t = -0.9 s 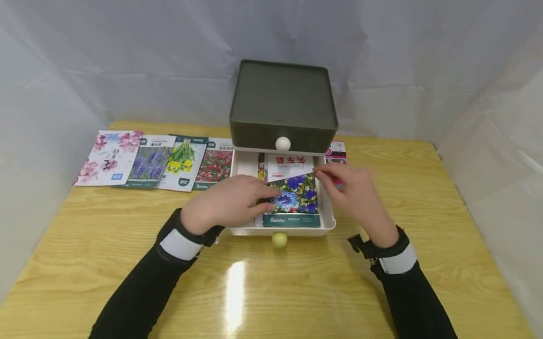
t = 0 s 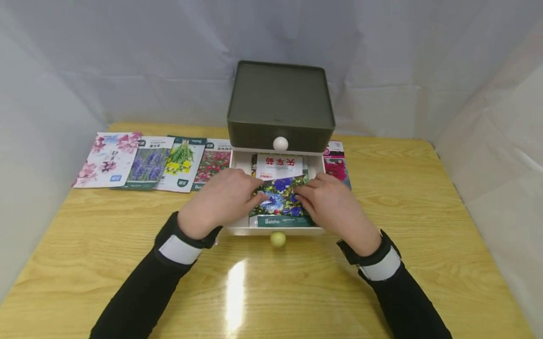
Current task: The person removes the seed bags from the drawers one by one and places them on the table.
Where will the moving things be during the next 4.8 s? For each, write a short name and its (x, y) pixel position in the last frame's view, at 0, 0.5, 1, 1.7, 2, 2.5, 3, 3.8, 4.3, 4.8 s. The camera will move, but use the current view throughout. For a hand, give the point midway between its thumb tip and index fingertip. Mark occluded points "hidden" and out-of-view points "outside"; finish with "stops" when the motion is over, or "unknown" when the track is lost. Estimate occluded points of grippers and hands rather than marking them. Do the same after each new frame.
blue cornflower seed bag: (279, 186) (280, 185) (287, 185) (329, 172) (377, 146) (376, 161) (364, 168) stops
mixed zinnia seed bag: (286, 221) (286, 221) (286, 221) (286, 221) (286, 221) (286, 221) (286, 221) (286, 221) (282, 193) (279, 193)
left hand: (258, 196) (259, 190) (263, 188) (272, 193) (269, 188) (266, 187) (262, 182) (263, 196) (262, 204) (248, 201)
right hand: (289, 196) (290, 190) (303, 181) (349, 174) (391, 154) (386, 160) (372, 168) (319, 171) (292, 194) (292, 197)

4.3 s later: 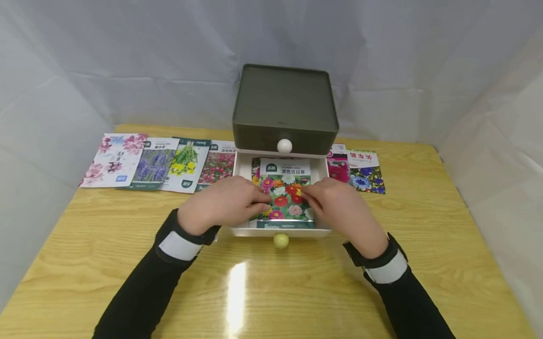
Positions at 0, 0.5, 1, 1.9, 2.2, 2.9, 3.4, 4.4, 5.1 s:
mixed zinnia seed bag: (286, 195) (282, 194) (278, 194) (279, 195) (279, 193) (293, 198) (330, 173) (408, 165) (402, 176)
left hand: (266, 205) (252, 202) (253, 198) (249, 199) (252, 193) (260, 190) (268, 183) (261, 173) (258, 173)
right hand: (295, 196) (295, 199) (293, 196) (292, 199) (291, 194) (308, 199) (347, 172) (420, 167) (414, 168)

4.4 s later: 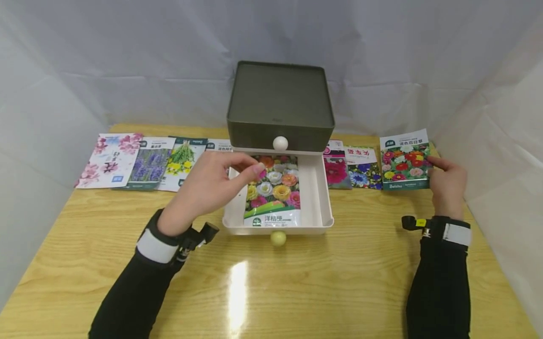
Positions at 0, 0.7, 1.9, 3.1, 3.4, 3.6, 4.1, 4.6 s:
mixed zinnia seed bag: (405, 161) (397, 172) stops
multicolored lisianthus seed bag: (273, 191) (273, 191) (274, 191) (271, 188) (282, 199) (294, 198) (395, 151) (446, 157)
left hand: (256, 171) (253, 171) (252, 196) (243, 166) (251, 181) (262, 192) (269, 194) (269, 193)
right hand: (417, 162) (412, 164) (287, 192) (285, 188) (298, 197) (312, 192) (405, 147) (452, 161)

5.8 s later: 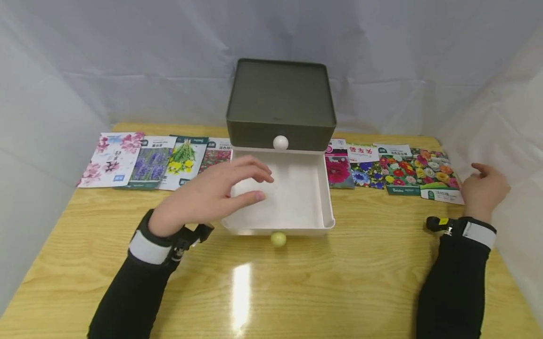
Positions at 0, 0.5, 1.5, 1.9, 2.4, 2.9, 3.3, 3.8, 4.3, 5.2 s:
white drawer with yellow-green knob: (279, 197) (279, 197) (277, 197) (276, 193) (277, 178) (278, 168) (277, 163) stops
yellow-green drawer with dark knob: hidden hidden hidden hidden hidden hidden (270, 176) (270, 176) (272, 176) (275, 199)
left hand: (261, 189) (233, 137) (239, 129) stops
right hand: (461, 168) (416, 141) (270, 246) (267, 237) (267, 208) (269, 187) (271, 183) (272, 182) (264, 186) (270, 230)

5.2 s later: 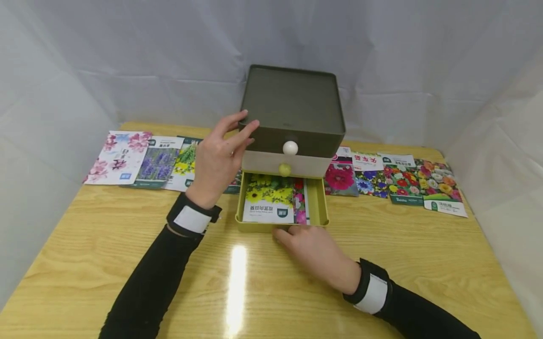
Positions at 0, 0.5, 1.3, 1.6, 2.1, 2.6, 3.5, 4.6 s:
yellow-green drawer with dark knob: (283, 202) (281, 214) stops
yellow sunflower seed bag: (269, 196) (269, 196) (268, 207) (274, 208) (275, 207) (276, 206) (245, 210) (212, 216)
left hand: (250, 133) (250, 133) (246, 190) (247, 203) (249, 210) (249, 205) (222, 206) (192, 219)
right hand: (275, 233) (271, 251) (279, 229) (284, 227) (286, 220) (287, 219) (272, 236) (273, 239)

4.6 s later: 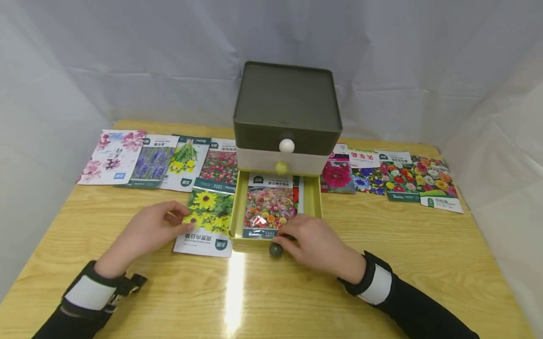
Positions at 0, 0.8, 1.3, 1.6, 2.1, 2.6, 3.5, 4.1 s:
yellow sunflower seed bag: (208, 217) (203, 206) stops
mixed wildflower seed bag: (269, 206) (271, 206) (271, 206) (274, 205) (260, 212) (194, 211) (161, 218) (158, 213)
left hand: (188, 219) (246, 209) (250, 208) (252, 202) (238, 206) (173, 205) (140, 211) (233, 205)
right hand: (270, 238) (281, 214) (281, 214) (283, 210) (275, 227) (272, 240) (274, 240) (287, 215)

